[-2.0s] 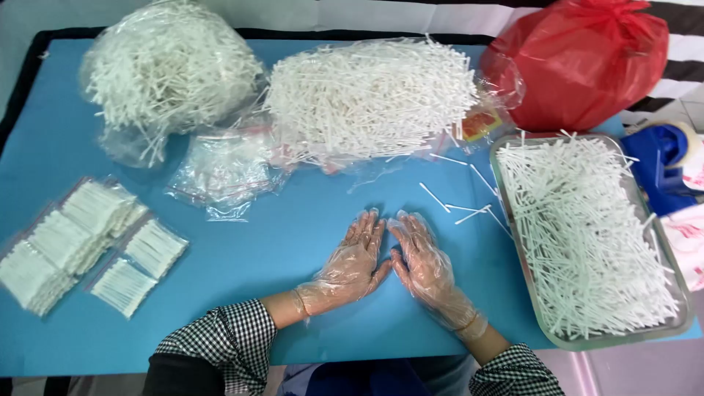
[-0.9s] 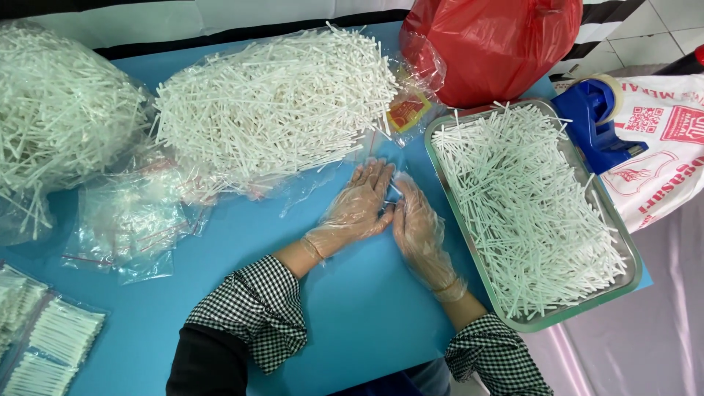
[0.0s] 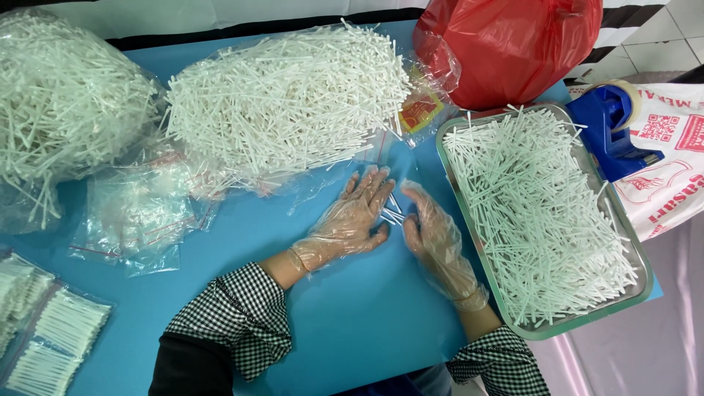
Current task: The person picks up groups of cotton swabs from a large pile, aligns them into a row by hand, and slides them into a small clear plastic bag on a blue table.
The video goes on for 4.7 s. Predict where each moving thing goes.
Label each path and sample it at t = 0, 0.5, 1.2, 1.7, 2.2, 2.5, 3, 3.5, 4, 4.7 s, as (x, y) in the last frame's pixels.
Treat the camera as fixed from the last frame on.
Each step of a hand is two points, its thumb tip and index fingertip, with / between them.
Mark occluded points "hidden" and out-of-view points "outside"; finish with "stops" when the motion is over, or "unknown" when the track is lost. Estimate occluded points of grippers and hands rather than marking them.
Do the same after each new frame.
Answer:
small bunch of white cotton swabs: (393, 212) (391, 212) (396, 208) (414, 185) (372, 180) (370, 188) (370, 202) (370, 222) (362, 223) (357, 228)
left hand: (384, 231)/(393, 183) (377, 211)/(384, 202) (366, 213)/(370, 215) (387, 213)/(373, 211) (381, 211)/(374, 208) (350, 216)/(349, 213) (383, 218)/(390, 214) (376, 239)/(377, 247) (368, 238)/(366, 253) (368, 235)/(377, 238)
right hand: (408, 213)/(402, 185) (395, 225)/(404, 222) (406, 221)/(413, 220) (415, 194)/(406, 199) (378, 194)/(375, 191) (366, 209)/(379, 199) (366, 219)/(361, 202) (365, 225)/(360, 209) (360, 229)/(359, 201) (398, 188)/(390, 175)

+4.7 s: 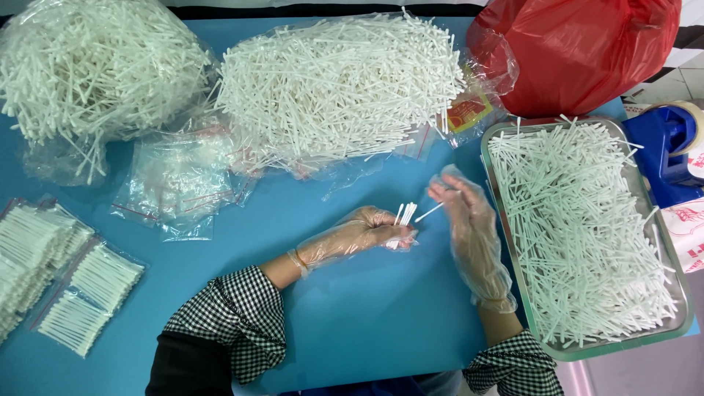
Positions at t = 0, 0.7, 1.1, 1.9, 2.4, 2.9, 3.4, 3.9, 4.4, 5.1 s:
small bunch of white cotton swabs: (403, 223) (403, 225) (403, 226) (401, 226) (405, 227) (398, 216) (397, 210) (401, 223) (397, 236) (320, 238)
single white cotton swab: (429, 212) (430, 206) (436, 194) stops
left hand: (409, 232)/(417, 236) (410, 234)/(418, 239) (410, 239)/(416, 244) (410, 230)/(410, 245) (409, 236)/(398, 248) (398, 215)/(404, 227) (405, 212)/(416, 212) (405, 227)/(402, 231) (405, 243)/(385, 253) (301, 250)/(308, 224)
right hand: (447, 188)/(439, 174) (431, 197)/(422, 185) (403, 221)/(410, 195) (404, 217)/(404, 204) (394, 222)/(401, 208) (407, 221)/(408, 211) (399, 227)/(396, 213) (406, 223)/(402, 213) (401, 222)/(394, 218) (322, 288)/(302, 278)

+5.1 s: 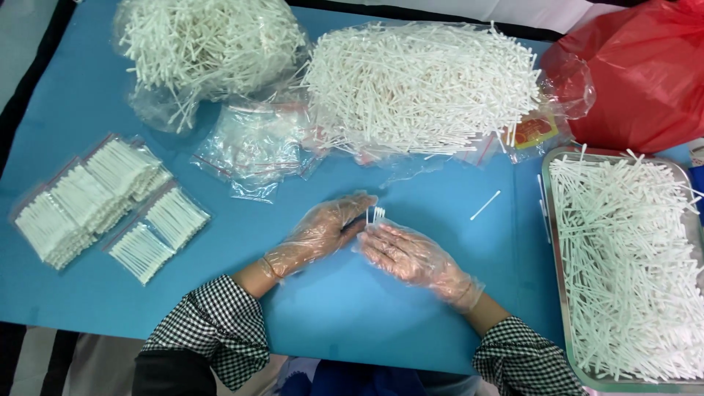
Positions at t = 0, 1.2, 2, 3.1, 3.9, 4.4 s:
left hand: (367, 221)/(378, 199) (356, 251)/(350, 204) (381, 292)/(383, 257) (618, 266)/(657, 225) (619, 230)/(611, 227) (631, 249)/(654, 197)
right hand: (378, 261)/(362, 247) (372, 245)/(370, 210) (387, 269)/(384, 241) (594, 263)/(645, 241) (619, 250)/(645, 242) (624, 253)/(662, 237)

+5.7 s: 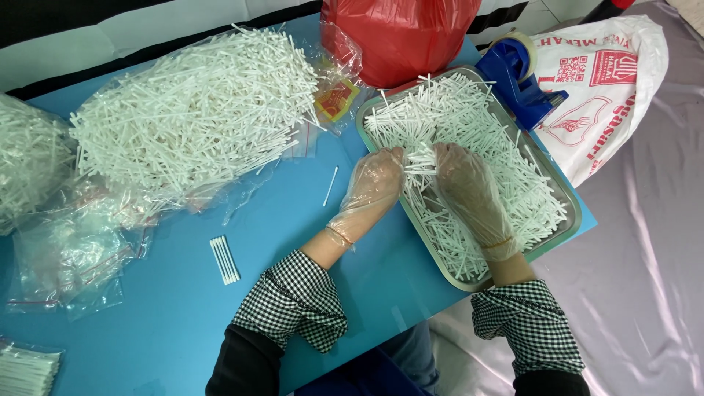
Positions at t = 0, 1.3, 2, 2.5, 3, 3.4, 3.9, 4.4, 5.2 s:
loose handful of white cotton swabs: (419, 165) (266, 205) (268, 204) (266, 202) (297, 194) (244, 212) stops
small bunch of white cotton swabs: hidden hidden hidden hidden hidden (276, 190) (257, 197) (258, 232) (257, 238)
left hand: (402, 159)/(396, 168) (276, 209)/(262, 199) (279, 237)/(269, 201) (284, 219)/(274, 200) (281, 211)/(273, 182) (269, 197)/(283, 190) (255, 208)/(269, 218) (258, 241)/(271, 246) (257, 237)/(271, 247)
right hand: (430, 163)/(442, 162) (309, 213)/(296, 181) (316, 203)/(322, 182) (311, 187)/(322, 186) (362, 183)/(364, 170) (300, 207)/(302, 198) (265, 219)/(263, 214) (290, 200)/(294, 195) (293, 193)/(300, 192)

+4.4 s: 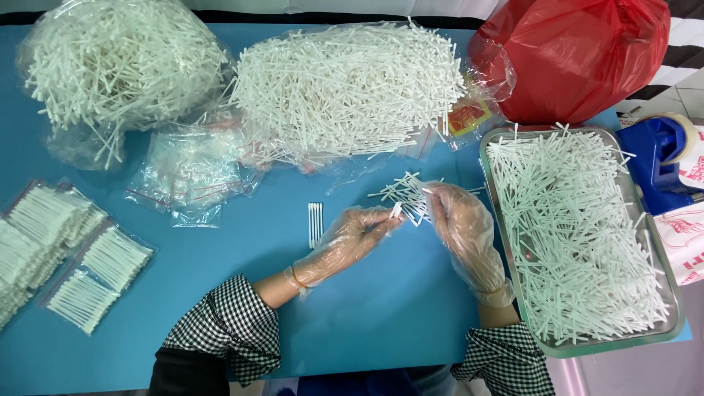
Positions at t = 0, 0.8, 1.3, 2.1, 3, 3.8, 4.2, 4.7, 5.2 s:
small bunch of white cotton swabs: (396, 212) (384, 217) (391, 213) (394, 236) (388, 222) (384, 217) (375, 208) (390, 224) (387, 228)
left hand: (394, 221)/(401, 230) (387, 217)/(394, 230) (387, 221)/(399, 226) (397, 237)/(397, 248) (403, 220)/(381, 240) (392, 216)/(401, 218) (379, 210)/(386, 215) (396, 225)/(395, 243) (400, 224)/(393, 247)
right hand: (422, 194)/(425, 190) (432, 188)/(436, 190) (389, 214)/(392, 208) (392, 216)/(385, 206) (392, 217)/(387, 193) (426, 196)/(421, 187) (384, 233)/(379, 225) (401, 212)/(398, 194) (395, 217)/(390, 210)

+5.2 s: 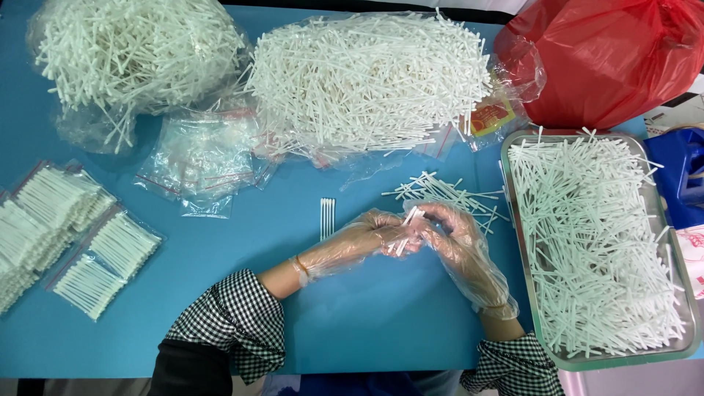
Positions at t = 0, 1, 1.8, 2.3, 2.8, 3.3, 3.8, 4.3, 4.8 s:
small bunch of white cotton swabs: (327, 219) (327, 219) (327, 219) (327, 219) (327, 219) (327, 219) (310, 210) (306, 223) (301, 224)
small bunch of white cotton swabs: (406, 231) (397, 215) (403, 223) (394, 227) (389, 224) (353, 225) (318, 210) (315, 222) (310, 224)
left hand: (421, 228)/(413, 252) (409, 211)/(418, 220) (406, 230)/(406, 237) (408, 229)/(402, 239) (405, 234)/(402, 224) (335, 230)/(340, 189) (295, 230)/(304, 208) (299, 232)/(302, 205) (291, 222)/(289, 192)
right hand: (413, 220)/(407, 211) (432, 210)/(434, 205) (407, 226)/(401, 213) (404, 234)/(395, 226) (396, 237)/(384, 227) (352, 278)/(335, 265) (310, 252)/(294, 243) (335, 234)/(319, 205) (326, 228)/(319, 206)

